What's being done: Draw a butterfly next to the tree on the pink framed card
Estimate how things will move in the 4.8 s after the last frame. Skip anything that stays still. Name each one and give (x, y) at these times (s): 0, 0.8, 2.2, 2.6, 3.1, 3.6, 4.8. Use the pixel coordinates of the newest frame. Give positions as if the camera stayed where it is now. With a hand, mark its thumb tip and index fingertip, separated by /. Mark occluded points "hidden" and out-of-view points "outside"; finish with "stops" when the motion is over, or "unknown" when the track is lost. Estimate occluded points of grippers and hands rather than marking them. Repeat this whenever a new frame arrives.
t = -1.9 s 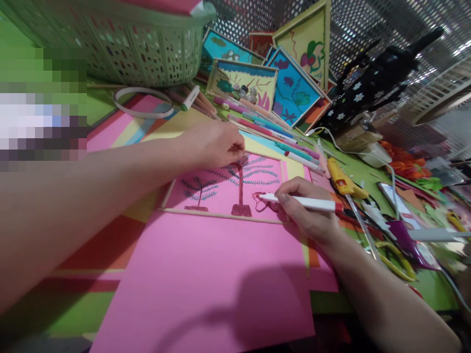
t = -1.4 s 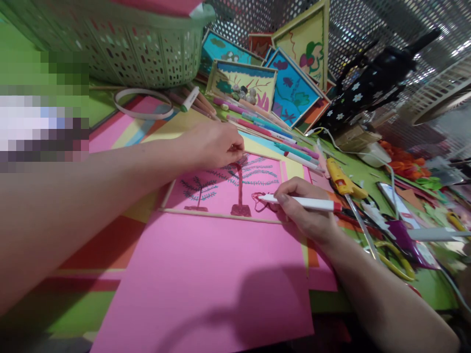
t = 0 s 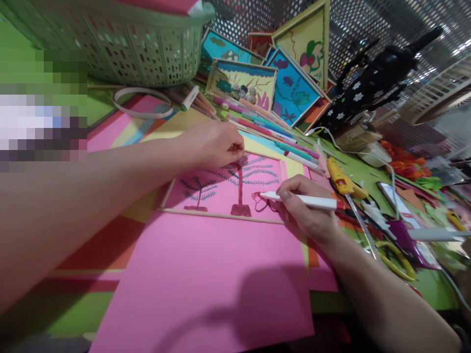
white marker with red cap: (302, 200) (298, 201) (299, 202) (302, 202) (306, 200) (313, 194) (300, 200)
right hand: (274, 193)/(278, 200) (269, 195)/(272, 201) (273, 197)/(275, 204) (275, 197)/(276, 203) (280, 193)/(281, 201) (288, 184)/(288, 192) (275, 194)/(278, 200)

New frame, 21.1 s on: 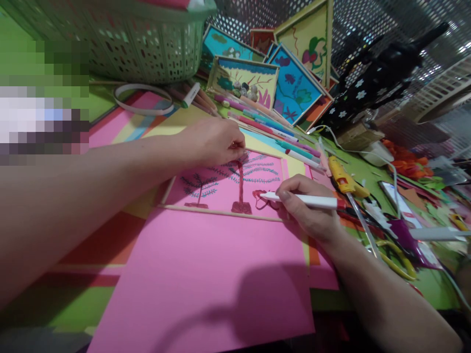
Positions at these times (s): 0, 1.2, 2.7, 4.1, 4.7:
white marker with red cap: (302, 200) (301, 199) (299, 199) (303, 200) (312, 187)
right hand: (273, 193)/(278, 201) (275, 193)/(278, 200) (272, 193)/(276, 201) (276, 193)/(280, 201) (288, 180)/(291, 188)

